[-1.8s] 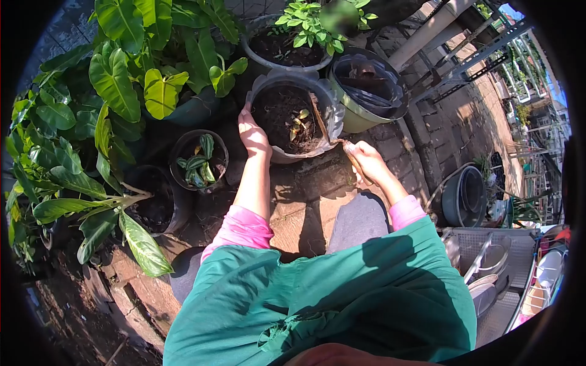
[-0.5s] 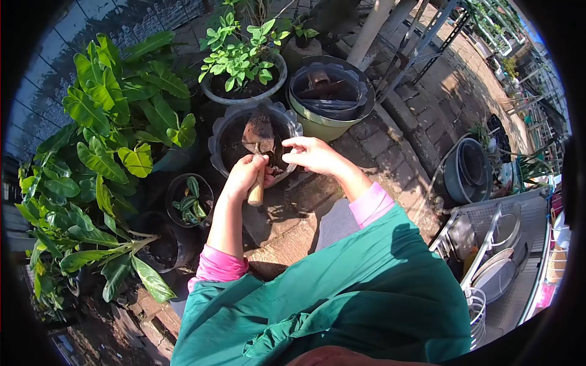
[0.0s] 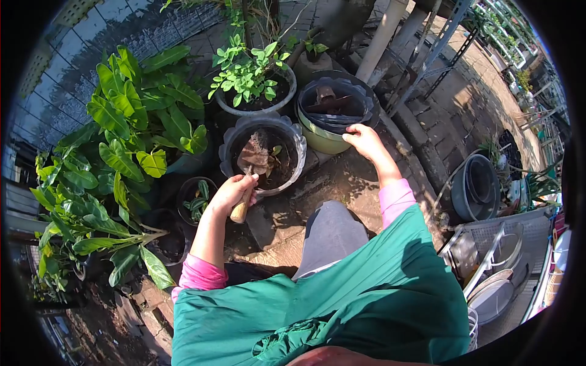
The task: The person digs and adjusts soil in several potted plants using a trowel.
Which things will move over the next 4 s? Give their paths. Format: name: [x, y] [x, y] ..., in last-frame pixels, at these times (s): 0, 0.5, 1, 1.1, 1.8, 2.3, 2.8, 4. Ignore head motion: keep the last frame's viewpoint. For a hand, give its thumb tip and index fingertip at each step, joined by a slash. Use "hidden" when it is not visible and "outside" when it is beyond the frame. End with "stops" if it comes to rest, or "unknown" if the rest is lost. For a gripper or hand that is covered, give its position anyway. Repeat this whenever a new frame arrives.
trowel with long wooden handle: [251, 167] [262, 158] [262, 156] [262, 155] [261, 152] [262, 151] [262, 151] [258, 154]
left hand: [256, 176]/[255, 183] [264, 172]/[264, 180] [264, 173]/[265, 181] [264, 173]/[264, 182] [266, 170]/[262, 180] stops
right hand: [344, 138]/[348, 132] [343, 99]/[342, 87] [335, 116]/[338, 112] [338, 115]/[342, 110] [329, 97]/[331, 90] [322, 78]/[332, 85] [326, 99]/[330, 88] [316, 96]/[324, 97]

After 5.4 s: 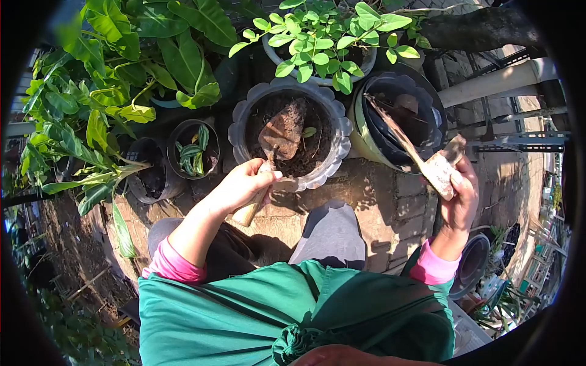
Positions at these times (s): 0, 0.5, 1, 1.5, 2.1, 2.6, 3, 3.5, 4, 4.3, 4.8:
trowel with long wooden handle: [275, 148] [258, 198] [260, 174] [266, 165] [260, 156] [276, 154] [275, 153] [272, 148] [276, 158] [301, 136] [309, 131]
rusty trowel with short worn handle: [417, 154] [295, 168] [291, 157] [320, 148] [324, 151] [445, 110] [405, 100] [401, 104] [401, 104] [401, 104] hidden
left hand: [280, 173]/[271, 179] [279, 193]/[279, 182] [272, 194]/[267, 191] [275, 200]/[268, 199] [262, 195]/[251, 190] [278, 190]/[267, 191] [278, 184]/[270, 187] [280, 177]/[275, 183] [272, 173]/[297, 176] [252, 160]/[257, 148] [242, 140]/[236, 122]
right hand: [456, 174]/[444, 150] [312, 196]/[314, 176] [312, 169]/[317, 161] [353, 149]/[341, 147] [362, 172]/[359, 159] [475, 117]/[464, 117] [422, 85]/[418, 91] [429, 77]/[427, 86] [281, 190]/[277, 191] [305, 173]/[317, 159] [317, 144]/[319, 146]

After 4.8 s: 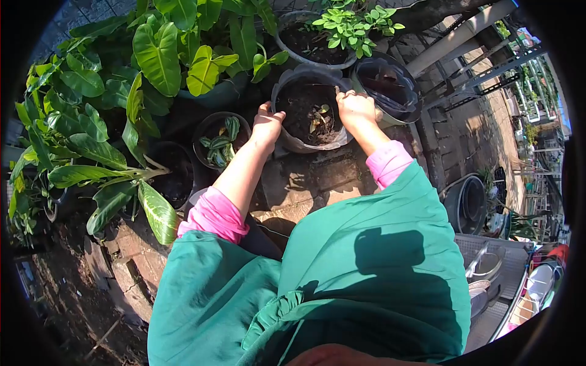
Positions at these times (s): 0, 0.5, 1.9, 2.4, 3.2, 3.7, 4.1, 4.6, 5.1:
trowel with long wooden handle: [337, 95] [340, 98] [343, 101] [339, 105] [330, 113] [334, 101] [344, 101] [341, 100] [337, 98]
right hand: [346, 103]/[346, 105] [358, 110]/[357, 108] [362, 124]/[356, 108] [357, 124]/[353, 109] [355, 133]/[348, 120] [353, 117]/[348, 112] [367, 117]/[364, 110] [358, 120]/[356, 110] [349, 118]/[349, 108]

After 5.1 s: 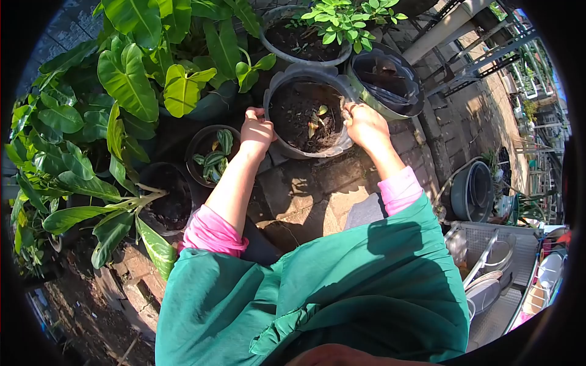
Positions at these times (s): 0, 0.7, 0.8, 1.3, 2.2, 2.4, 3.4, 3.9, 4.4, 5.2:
trowel with long wooden handle: [334, 99] [343, 113] [343, 113] [343, 113] [343, 113] [343, 113] [343, 113] [331, 108] [323, 97] [314, 88]
right hand: [350, 121]/[349, 110] [282, 108]/[284, 105] [286, 103]/[288, 102] [291, 109]/[292, 107] [284, 105]/[285, 102] [288, 108]/[287, 106] [387, 103]/[385, 99] [356, 123]/[349, 115] [338, 109]/[337, 102] [344, 100]/[335, 91]

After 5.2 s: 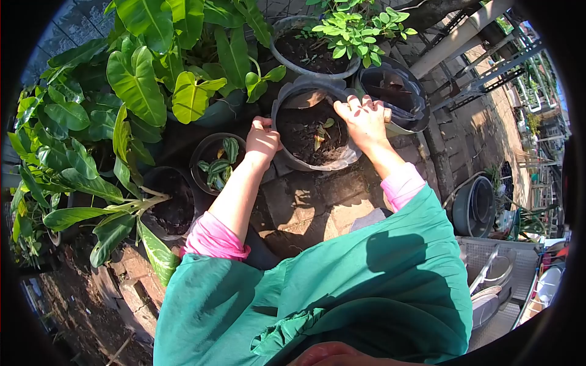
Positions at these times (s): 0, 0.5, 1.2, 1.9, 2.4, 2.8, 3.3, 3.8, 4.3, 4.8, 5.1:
trowel with long wooden handle: [322, 101] [317, 123] [353, 104] [365, 71] [356, 67] [398, 95] [408, 81] [409, 82] [335, 59] [386, 81] hidden
right hand: [352, 114]/[342, 104] [347, 132]/[339, 126] [381, 129]/[372, 119] [377, 85]/[371, 71] [358, 70]/[353, 65] [369, 83]/[365, 76] [372, 71]/[372, 66] [376, 69]/[378, 65] [338, 61]/[337, 57] [352, 61]/[352, 54] [365, 70]/[367, 66]

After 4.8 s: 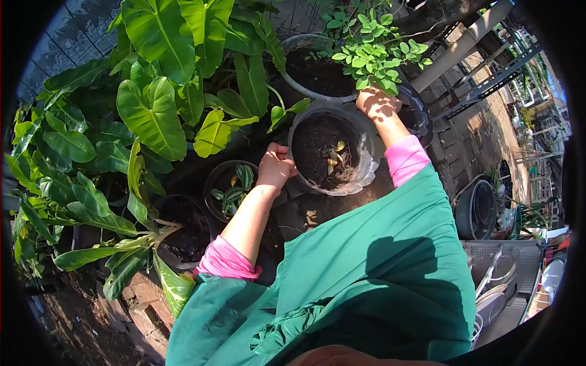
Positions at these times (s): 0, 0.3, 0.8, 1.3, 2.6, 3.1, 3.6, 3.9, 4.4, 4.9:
trowel with long wooden handle: [396, 103] hidden hidden hidden hidden [332, 72] [325, 58] hidden hidden hidden
right hand: [364, 85]/[363, 77] [374, 91]/[375, 86] [357, 70]/[359, 67] [351, 78]/[353, 75] [356, 82]/[359, 77] [339, 82]/[343, 80] [333, 62]/[336, 61] [322, 60]/[325, 58] stops

